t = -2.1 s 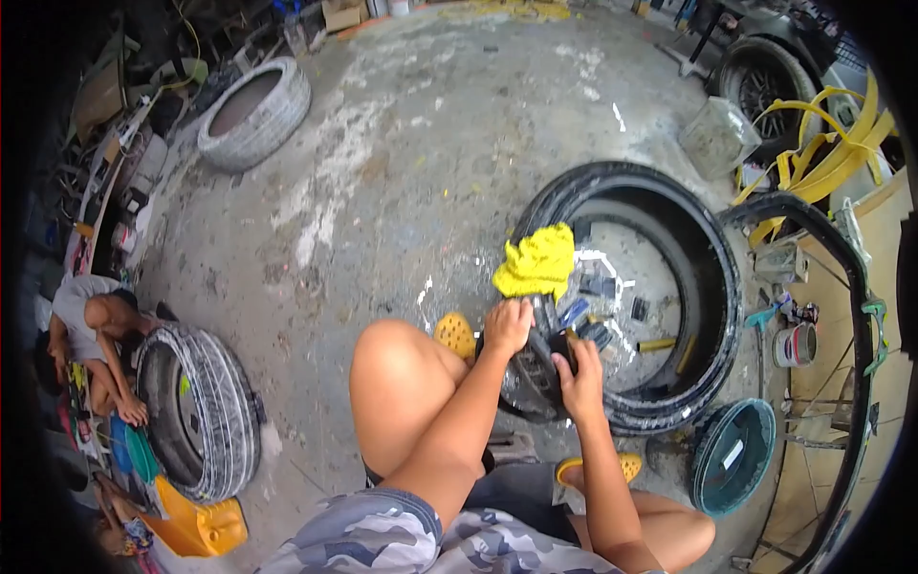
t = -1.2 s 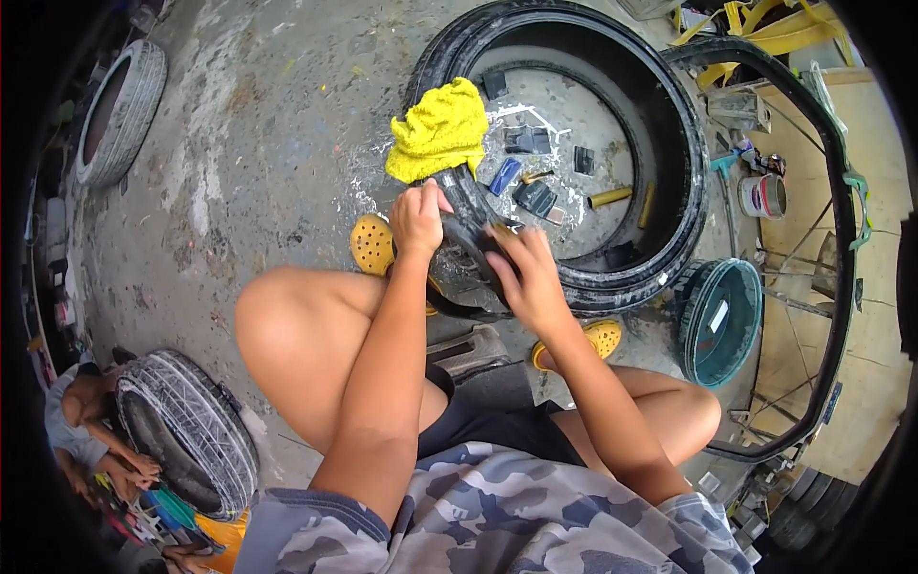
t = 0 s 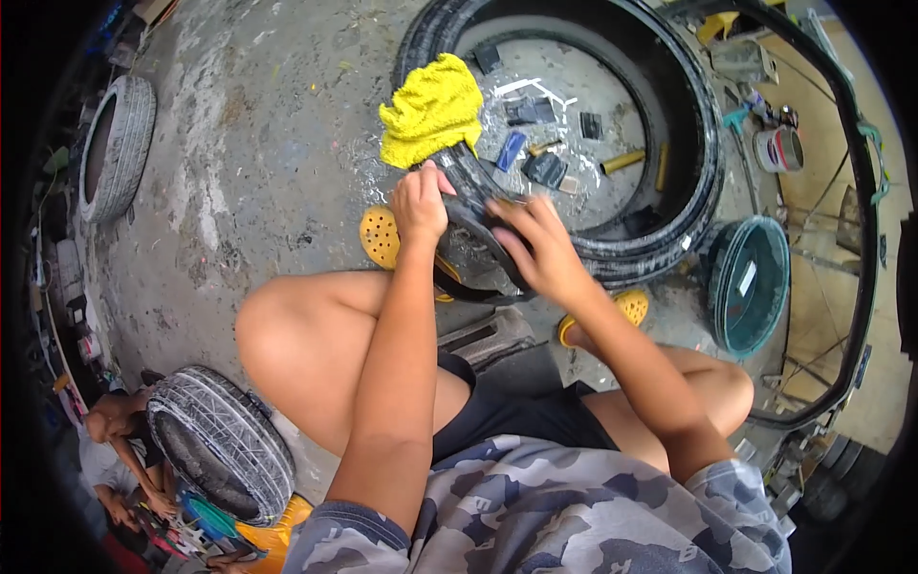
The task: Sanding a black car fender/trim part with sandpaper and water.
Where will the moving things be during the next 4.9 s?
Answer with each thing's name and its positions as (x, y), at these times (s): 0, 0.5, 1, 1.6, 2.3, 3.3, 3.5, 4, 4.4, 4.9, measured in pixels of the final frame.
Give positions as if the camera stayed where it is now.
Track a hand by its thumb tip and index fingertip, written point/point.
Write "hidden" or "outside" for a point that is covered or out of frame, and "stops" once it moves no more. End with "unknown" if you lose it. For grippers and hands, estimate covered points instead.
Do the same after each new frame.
curved black car trim part: (476, 235) (499, 227) (506, 223) (493, 229) (500, 218) (464, 218) (461, 208) (452, 222) (458, 221) (460, 231)
wooden sanding block wrapped in black sandpaper: (506, 228) (551, 268) (553, 256) (497, 192) (546, 246) (520, 238) (510, 220) (472, 178) (475, 180) (455, 184)
left hand: (429, 158)/(450, 190) (443, 157)/(458, 187) (452, 154)/(464, 184) (453, 161)/(456, 174) (452, 158)/(463, 181) (422, 154)/(440, 179) (423, 152)/(440, 177) (418, 154)/(438, 179) (421, 156)/(435, 182) (419, 162)/(435, 184)
right hand: (508, 239)/(502, 208) (535, 266)/(530, 239) (539, 251)/(533, 223) (502, 209)/(497, 183) (535, 244)/(539, 219) (515, 247)/(524, 216) (501, 232)/(509, 201) (479, 209)/(478, 179) (490, 217)/(486, 185) (470, 211)/(461, 185)

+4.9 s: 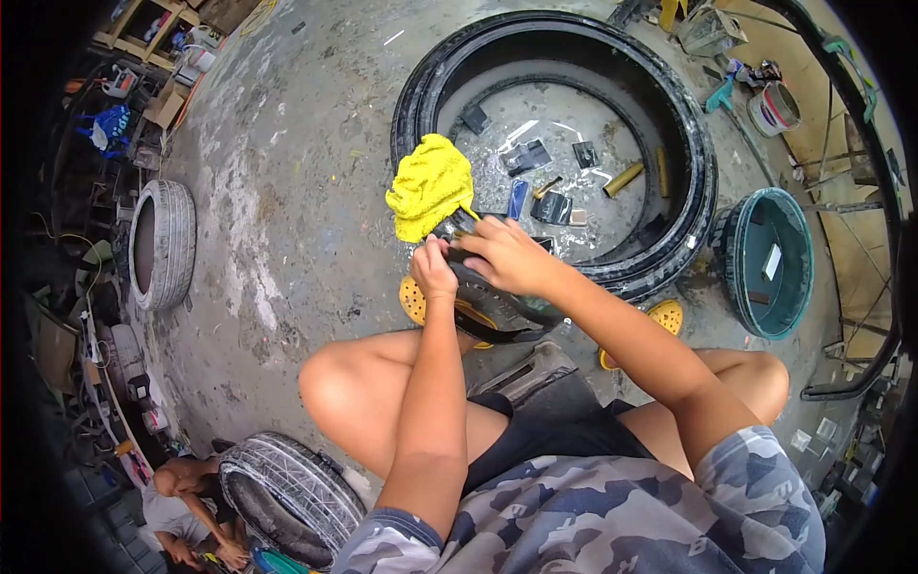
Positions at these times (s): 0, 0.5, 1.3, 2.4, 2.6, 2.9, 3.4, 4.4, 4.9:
curved black car trim part: (479, 286) (491, 293) (485, 293) (509, 286) (507, 277) (509, 279) (509, 279) (511, 275) (519, 270)
wooden sanding block wrapped in black sandpaper: (459, 248) (490, 263) (468, 261) (483, 246) (543, 217) (581, 282) (588, 300) (553, 277) (561, 283)
left hand: (430, 234)/(450, 249) (429, 232)/(457, 251) (417, 237)/(437, 229) (436, 228)/(461, 234) (430, 227)/(457, 235) (443, 222)/(458, 232) (460, 219)/(469, 241) (466, 224)/(476, 241) (478, 219)/(483, 234)
right hand: (477, 268)/(464, 248) (500, 280)/(484, 259) (491, 273)/(472, 255) (493, 261)/(483, 240) (531, 225)/(526, 206) (568, 284)/(572, 267) (587, 286)/(593, 262) (546, 291)/(543, 267) (551, 286)/(543, 267)

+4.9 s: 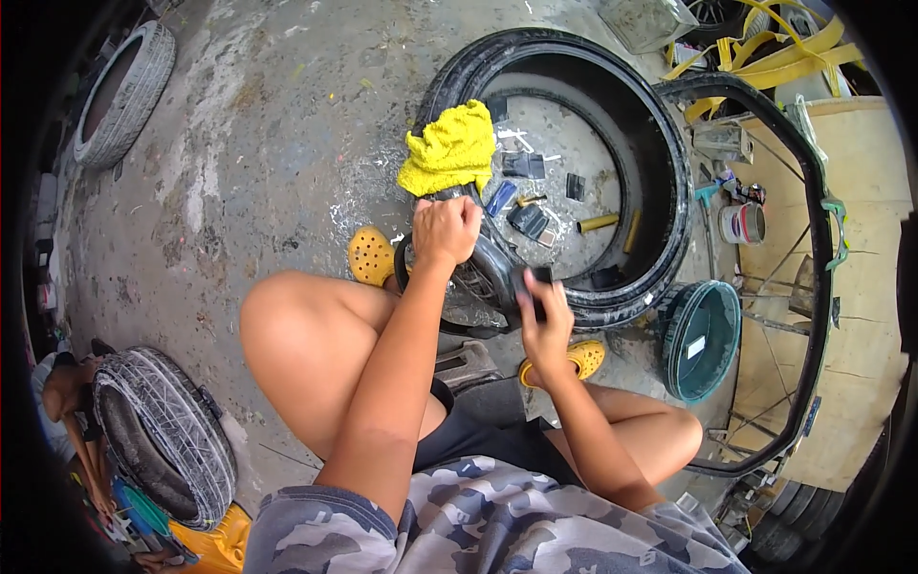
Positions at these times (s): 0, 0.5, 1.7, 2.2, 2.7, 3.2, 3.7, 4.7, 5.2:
curved black car trim part: (491, 265) (481, 265) (470, 265) (475, 264) (463, 261) (488, 262) (486, 267) (447, 290) (428, 309)
wooden sanding block wrapped in black sandpaper: (534, 291) (522, 268) (515, 300) (541, 260) (505, 297) (526, 275) (521, 239) (674, 266) (674, 266)
left hand: (473, 201)/(466, 218) (466, 197)/(460, 213) (446, 200)/(445, 214) (449, 191)/(447, 212) (445, 198)/(443, 213) (468, 192)/(461, 209) (462, 193)/(458, 207) (420, 204)/(415, 225) (391, 239)/(387, 263)
right hand: (521, 291)/(523, 271) (512, 282)/(512, 259) (508, 304)/(504, 285) (531, 271)/(540, 243) (498, 297)/(508, 267) (514, 282)/(520, 252) (520, 251)/(526, 221) (653, 235)/(688, 242) (696, 130)/(698, 124)

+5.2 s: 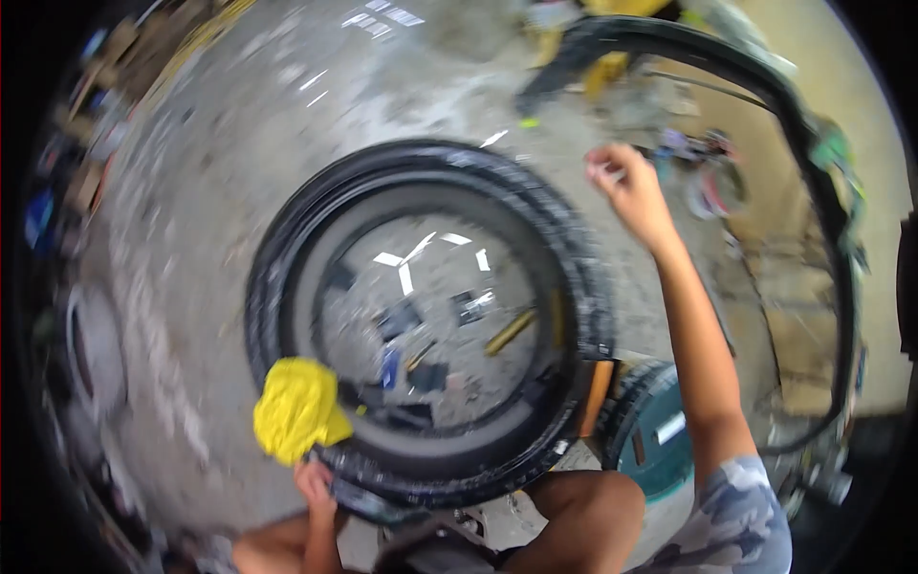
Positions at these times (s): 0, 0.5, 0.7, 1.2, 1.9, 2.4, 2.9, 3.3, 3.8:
curved black car trim part: (366, 504) (369, 498) hidden hidden hidden hidden (378, 505) (385, 481) (386, 464)
wooden sanding block wrapped in black sandpaper: (597, 397) (597, 397) (597, 397) (597, 397) (597, 397) (597, 397) (597, 397) (603, 387) (639, 352)
left hand: (313, 469)/(324, 478) (323, 458)/(332, 469) (327, 457)/(333, 465) (346, 454)/(350, 460) (313, 464)/(317, 467) (314, 463)/(321, 457) (309, 454)/(323, 470) (324, 431)/(338, 441) (324, 419)/(334, 422)
right hand: (575, 182)/(577, 166) (316, 429)/(312, 424) (349, 312)/(327, 308) (787, 65)/(771, 46) (764, 63)/(751, 48) (790, 54)/(786, 42) unknown

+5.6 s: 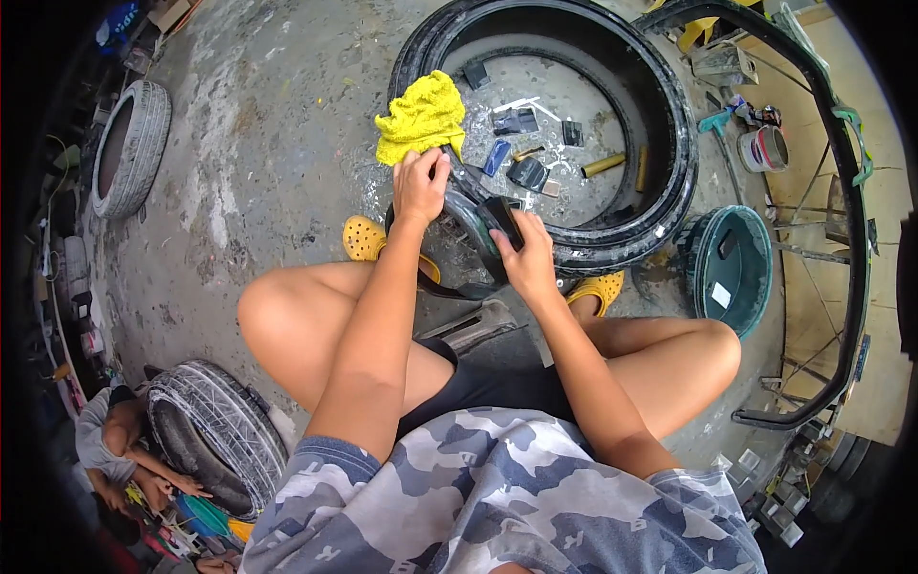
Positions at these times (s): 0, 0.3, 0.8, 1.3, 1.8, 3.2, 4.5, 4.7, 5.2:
curved black car trim part: (468, 220) (475, 224) (473, 231) (478, 233) (467, 239) (483, 290) (465, 312) (477, 294) (493, 258)
wooden sanding block wrapped in black sandpaper: (503, 224) (505, 225) (508, 241) (515, 259) (538, 251) (567, 298) (564, 356) (573, 320) (597, 248)
left hand: (449, 157)/(446, 167) (452, 163)/(448, 168) (451, 168)/(446, 176) (454, 168)/(451, 175) (442, 163)/(440, 186) (416, 228)/(423, 249) (397, 226)/(403, 259) (409, 207)/(413, 245) (441, 192)/(442, 216)
right hand: (499, 237)/(511, 219) (499, 233)/(509, 217) (502, 253)/(509, 236) (503, 258)/(512, 237) (520, 259)/(536, 239) (550, 294)/(578, 288) (542, 316)/(591, 296) (554, 298)/(584, 284) (590, 242)/(602, 234)

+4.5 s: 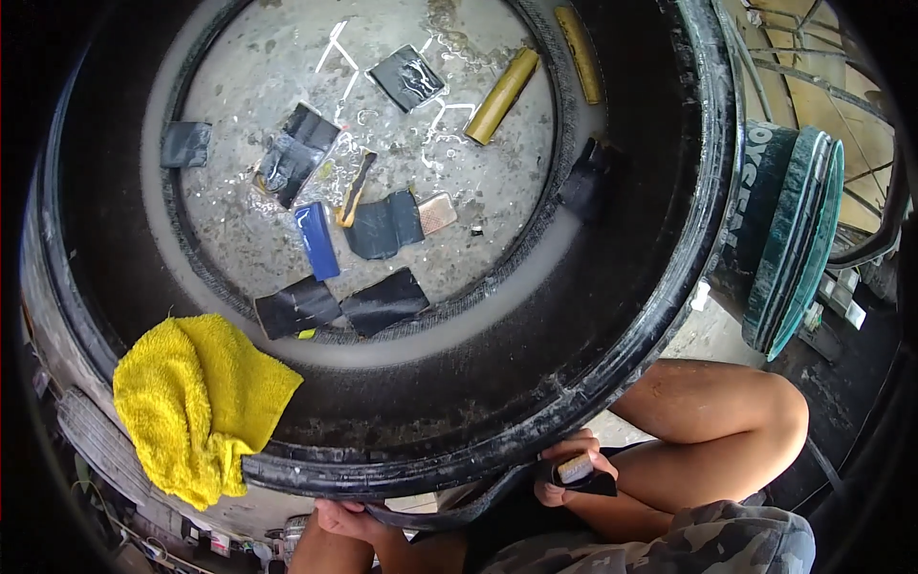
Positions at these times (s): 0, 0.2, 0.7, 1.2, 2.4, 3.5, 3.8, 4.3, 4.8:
curved black car trim part: (448, 515) (444, 478) (432, 447) (416, 436) (400, 456) (407, 456) (403, 461) (383, 461) (393, 459)
wooden sanding block wrapped in black sandpaper: (579, 471) (579, 418) (575, 398) (469, 399) (452, 476) (501, 485) (495, 484) (403, 468) (470, 491)
left hand: (316, 500)/(351, 506) (301, 472)/(343, 485) (308, 455)/(336, 456) (374, 432)/(355, 422) (330, 438)/(334, 439) (323, 437)/(333, 434) (313, 446)/(335, 436) (299, 452)/(336, 436) (311, 445)/(334, 422)
right hand: (533, 477)/(589, 451) (539, 437)/(574, 400) (561, 413)/(578, 352) (463, 426)/(478, 351) (452, 470)/(424, 472) (479, 469)/(454, 479) (478, 468)/(451, 479) (435, 461)/(375, 475) (464, 475)/(425, 489)

